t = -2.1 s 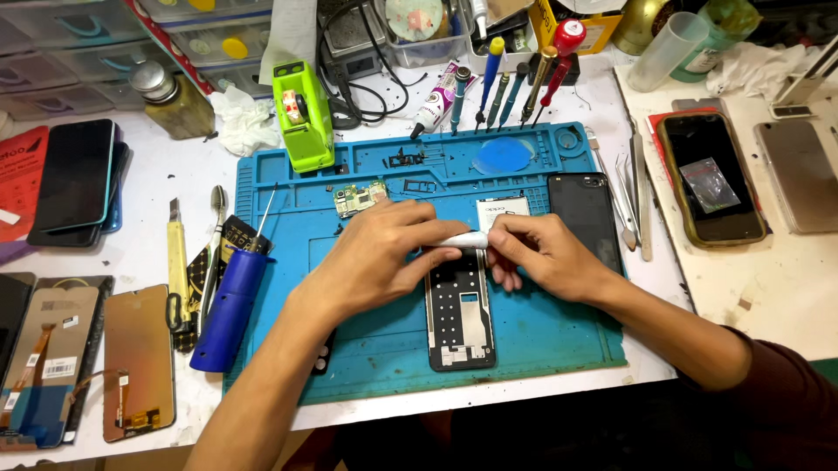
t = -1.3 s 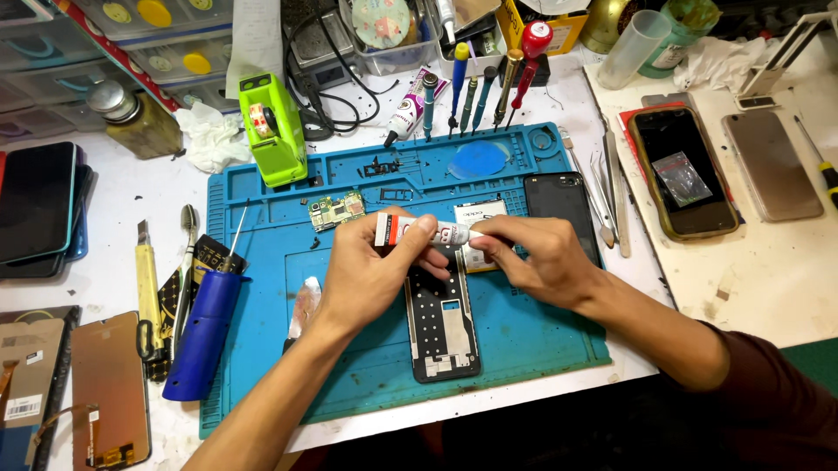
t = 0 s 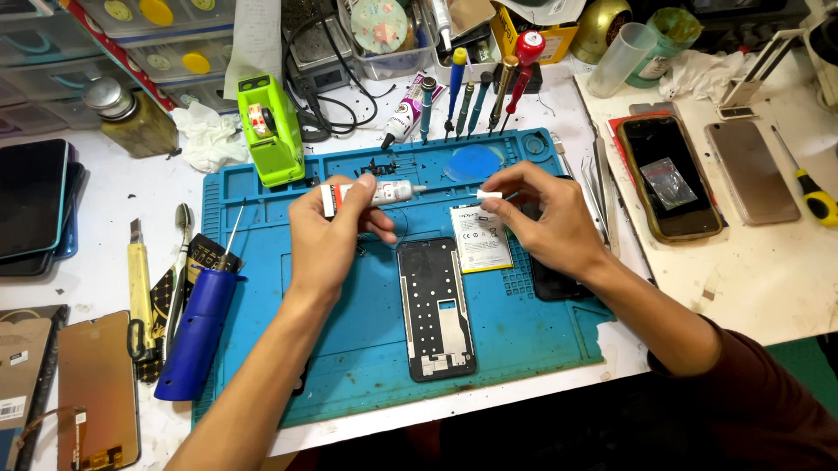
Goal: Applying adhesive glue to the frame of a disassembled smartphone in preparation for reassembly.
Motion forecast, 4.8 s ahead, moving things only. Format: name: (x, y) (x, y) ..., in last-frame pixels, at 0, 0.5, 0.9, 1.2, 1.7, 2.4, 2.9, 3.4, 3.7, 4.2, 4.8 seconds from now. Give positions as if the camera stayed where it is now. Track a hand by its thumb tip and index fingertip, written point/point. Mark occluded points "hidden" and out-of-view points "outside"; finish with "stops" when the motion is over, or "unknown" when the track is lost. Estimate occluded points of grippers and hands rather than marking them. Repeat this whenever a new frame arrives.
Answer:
white B-7000 glue tube: (371, 195) (359, 188) (354, 187) (357, 189) (357, 187) (383, 270) (376, 243) (347, 216) (351, 220) (352, 222) (358, 251)
small white glue cap: (488, 195) (461, 195) (451, 230) stops
black and silver phone frame: (436, 309) (436, 309) (436, 309) (436, 309) (436, 309) (436, 309) (454, 311) (456, 290) (451, 288) (454, 295) (449, 298)
left hand: (370, 179)/(383, 199) (358, 171)/(371, 192) (354, 169)/(368, 191) (358, 172)/(371, 194) (357, 171)/(371, 194) (391, 252)/(390, 271) (370, 221)/(381, 239) (353, 212)/(362, 205) (352, 213)/(371, 219) (372, 228)/(374, 236) (381, 248)/(382, 243)
right hand: (486, 203)/(486, 186) (470, 195)/(458, 189) (468, 277)/(453, 198) (485, 280)/(462, 190) (494, 275)/(474, 211) (471, 311)/(465, 276) (452, 304)/(444, 254) (441, 264)/(426, 251) (450, 270)/(433, 249) (447, 281)/(428, 264) (450, 290)/(431, 261)

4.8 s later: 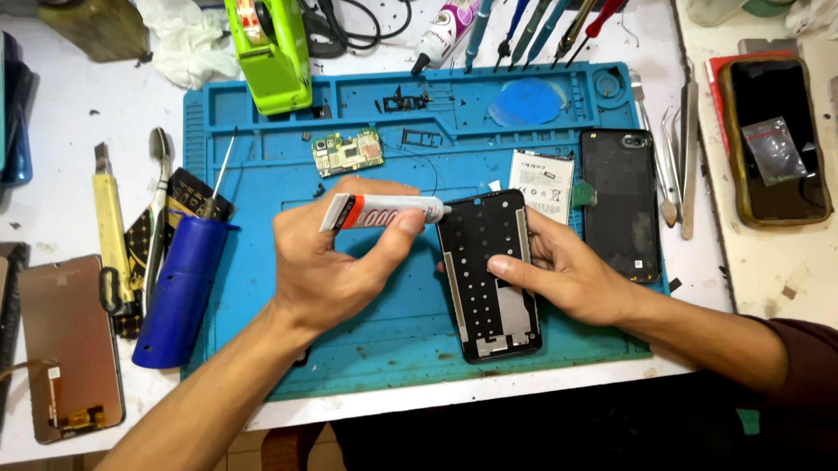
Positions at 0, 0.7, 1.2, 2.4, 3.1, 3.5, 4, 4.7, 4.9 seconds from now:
white B-7000 glue tube: (384, 212) (384, 231) (391, 233) (393, 233) (392, 231) (367, 219) (332, 156) (387, 246) (414, 247)
black and silver phone frame: (490, 275) (491, 280) (491, 279) (491, 280) (492, 280) (495, 271) (515, 249) (553, 273) (546, 273)
left hand: (414, 210)/(416, 203) (415, 224)/(407, 212) (419, 226)/(411, 207) (423, 227)/(417, 210) (422, 225)/(414, 208) (399, 210)/(395, 199) (366, 147)/(378, 153) (429, 252)/(419, 204) (466, 252)/(453, 208)
right hand: (492, 265)/(468, 224) (492, 290)/(468, 231) (491, 290)/(468, 233) (491, 291)/(469, 232) (492, 291)/(470, 234) (497, 274)/(474, 237) (534, 215)/(473, 199) (629, 209)/(503, 156) (616, 209)/(493, 169)

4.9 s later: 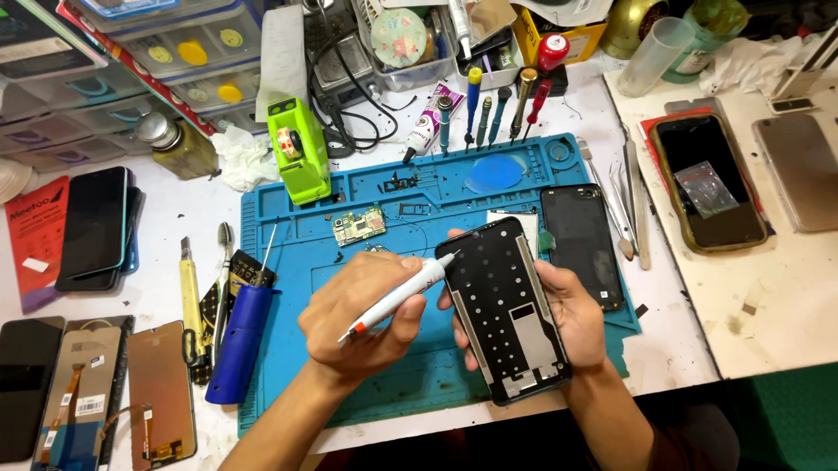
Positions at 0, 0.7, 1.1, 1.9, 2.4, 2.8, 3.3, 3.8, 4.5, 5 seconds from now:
white B-7000 glue tube: (394, 298) (353, 272) (404, 280) (407, 297) (407, 297) (407, 297) (414, 288) (352, 213) (363, 217) (384, 260)
black and silver phone frame: (504, 310) (494, 288) (504, 284) (478, 279) (471, 283) (479, 289) (485, 281) (493, 285) (498, 297) (500, 297)
left hand: (416, 299)/(409, 273) (367, 265)/(374, 248) (426, 278)/(402, 317) outside outside unknown
right hand: (534, 260)/(453, 238) (532, 242)/(449, 249) (531, 227)/(453, 247) (499, 229)/(430, 248) (476, 228)/(417, 264) (498, 218)/(433, 281) (499, 221)/(441, 269) (510, 217)/(447, 276) (508, 230)/(452, 286) (515, 238)/(460, 290)

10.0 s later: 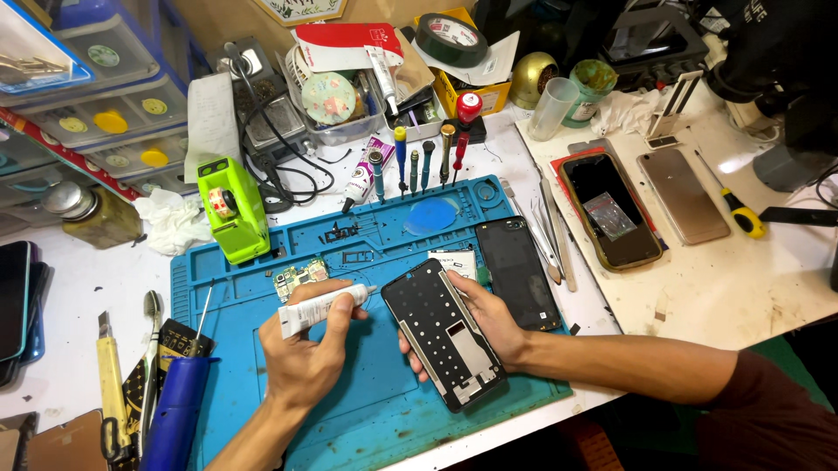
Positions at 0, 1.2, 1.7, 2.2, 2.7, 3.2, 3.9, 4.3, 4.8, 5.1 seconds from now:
left hand: (347, 299)/(352, 290) (350, 300)/(355, 288) (353, 301)/(357, 288) (355, 301)/(358, 288) (354, 300)/(358, 286) (354, 300)/(358, 288) (348, 299)/(351, 290) (348, 300)/(350, 289) (345, 298)/(349, 291) (334, 287)/(344, 292)

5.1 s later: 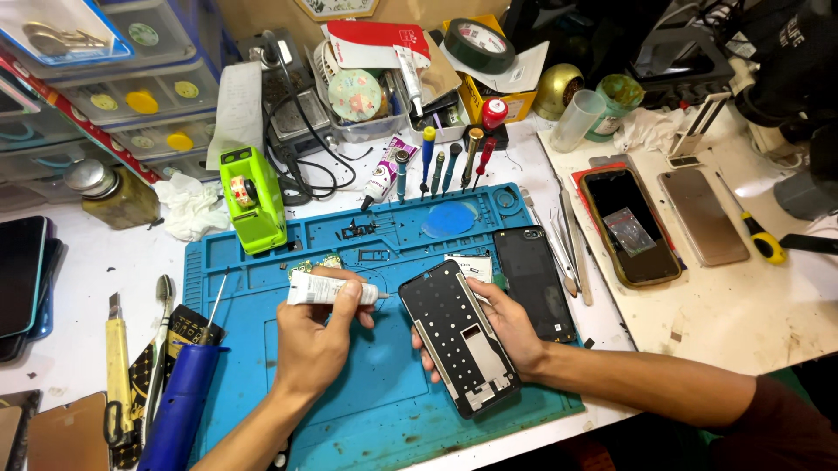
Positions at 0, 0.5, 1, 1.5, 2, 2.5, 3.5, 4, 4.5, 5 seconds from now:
white B-7000 glue tube: (333, 290) (333, 278) (343, 296) (341, 296) (341, 299) (344, 300) stops
left hand: (355, 284)/(364, 290) (355, 274)/(366, 271) (364, 292)/(376, 289) (363, 291)/(373, 285) (361, 291)/(371, 287) (362, 293)/(372, 287) (367, 296)/(373, 293) stops

